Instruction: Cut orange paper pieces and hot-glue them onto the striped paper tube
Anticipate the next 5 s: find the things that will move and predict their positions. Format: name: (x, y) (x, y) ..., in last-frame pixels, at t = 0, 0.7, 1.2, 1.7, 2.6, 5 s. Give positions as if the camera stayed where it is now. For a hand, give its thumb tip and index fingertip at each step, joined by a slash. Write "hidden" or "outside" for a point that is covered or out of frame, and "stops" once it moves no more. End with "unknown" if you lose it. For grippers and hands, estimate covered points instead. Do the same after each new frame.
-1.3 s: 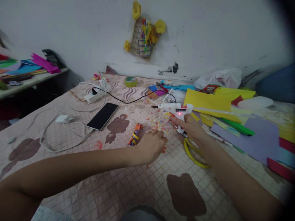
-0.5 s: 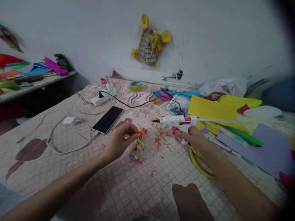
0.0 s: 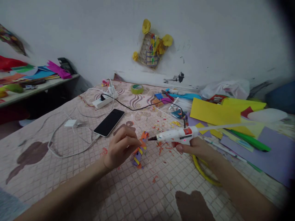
white hot glue gun: (179, 135) (178, 139) (178, 139) (178, 139) (181, 128) (182, 127)
small orange paper cutout: (142, 143) (143, 146) (143, 146) (143, 145) (145, 135) (146, 136)
left hand: (139, 143)/(140, 144) (140, 144)/(141, 146) (140, 144)/(141, 146) (140, 144)/(141, 146) (146, 134)/(138, 137) (149, 134)/(142, 140)
right hand: (174, 148)/(176, 149) (174, 151)/(172, 151) (174, 151)/(170, 149) (173, 151)/(173, 151) (175, 138)/(183, 147) (177, 138)/(178, 140)

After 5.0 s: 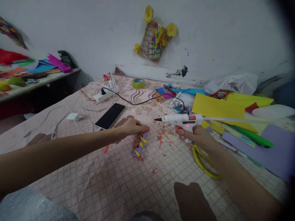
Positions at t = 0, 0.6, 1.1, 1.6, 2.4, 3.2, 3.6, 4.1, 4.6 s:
white hot glue gun: (183, 121) (184, 121) (184, 121) (184, 121) (183, 119) (140, 85) (139, 90) (133, 98) (131, 98)
right hand: (177, 131)/(179, 134) (177, 131)/(181, 136) (177, 132)/(180, 135) (177, 131)/(179, 135) (177, 130)/(179, 134) (141, 91)/(143, 90) (141, 95)/(142, 92) (139, 94)/(138, 93) (153, 124)/(150, 121)

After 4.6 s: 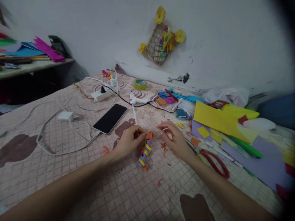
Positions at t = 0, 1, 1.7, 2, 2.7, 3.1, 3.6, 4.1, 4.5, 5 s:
left hand: (146, 135)/(145, 137) (148, 138)/(147, 137) (150, 141)/(148, 138) (150, 140)/(148, 137) (150, 140)/(148, 138) (149, 139)/(148, 138) stops
right hand: (161, 132)/(158, 128) (161, 137)/(154, 135) unknown

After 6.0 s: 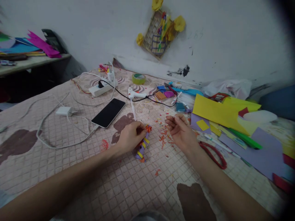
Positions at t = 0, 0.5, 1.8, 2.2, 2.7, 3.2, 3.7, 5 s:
purple and yellow striped paper tube: (143, 146) (143, 146) (143, 146) (143, 146) (142, 125) (138, 123) stops
small orange paper cutout: (148, 128) (148, 129) (148, 129) (149, 130) (150, 117) (150, 113) stops
left hand: (146, 132)/(145, 133) (145, 132)/(145, 132) (142, 129)/(140, 130) (149, 139)/(142, 127) (146, 125)/(146, 113) (150, 114)/(145, 108) (147, 112)/(147, 109) (149, 111)/(149, 110)
right hand: (175, 118)/(176, 120) (152, 134)/(151, 133) (178, 146)/(174, 148) (192, 159)/(192, 163) (212, 162)/(208, 165) (207, 158)/(203, 162) (206, 161)/(203, 164) (199, 162)/(197, 166)

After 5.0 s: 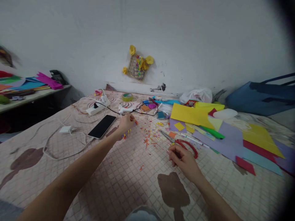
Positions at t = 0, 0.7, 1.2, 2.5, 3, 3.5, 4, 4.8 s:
scissors with red and yellow handles: (177, 144) (177, 145) (179, 146) (195, 139) (198, 139) (196, 140) (190, 139) (180, 138)
orange paper square: (172, 134) (172, 134) (172, 134) (172, 134) (172, 134) (172, 132) (152, 145) (153, 147)
left hand: (134, 121)/(134, 120) (130, 123)/(130, 121) (145, 144)/(152, 143) (141, 156)/(143, 159) (161, 139)/(164, 136) (174, 133)/(170, 134) (156, 143)/(151, 145) (152, 143)/(153, 143)
right hand: (168, 151)/(169, 156) (178, 147)/(180, 146) (182, 151)/(184, 145) (194, 143)/(194, 142) (196, 143)/(198, 141) (195, 144)/(199, 141) unknown

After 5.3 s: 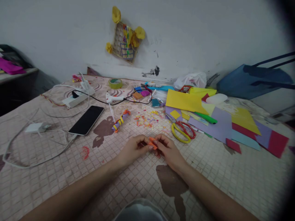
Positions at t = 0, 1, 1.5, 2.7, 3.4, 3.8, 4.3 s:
right hand: (154, 141)/(155, 144) (154, 141)/(155, 145) (163, 137)/(162, 136) (155, 142)/(157, 149) (153, 147)/(153, 151) (155, 142)/(156, 149) (158, 138)/(159, 149)

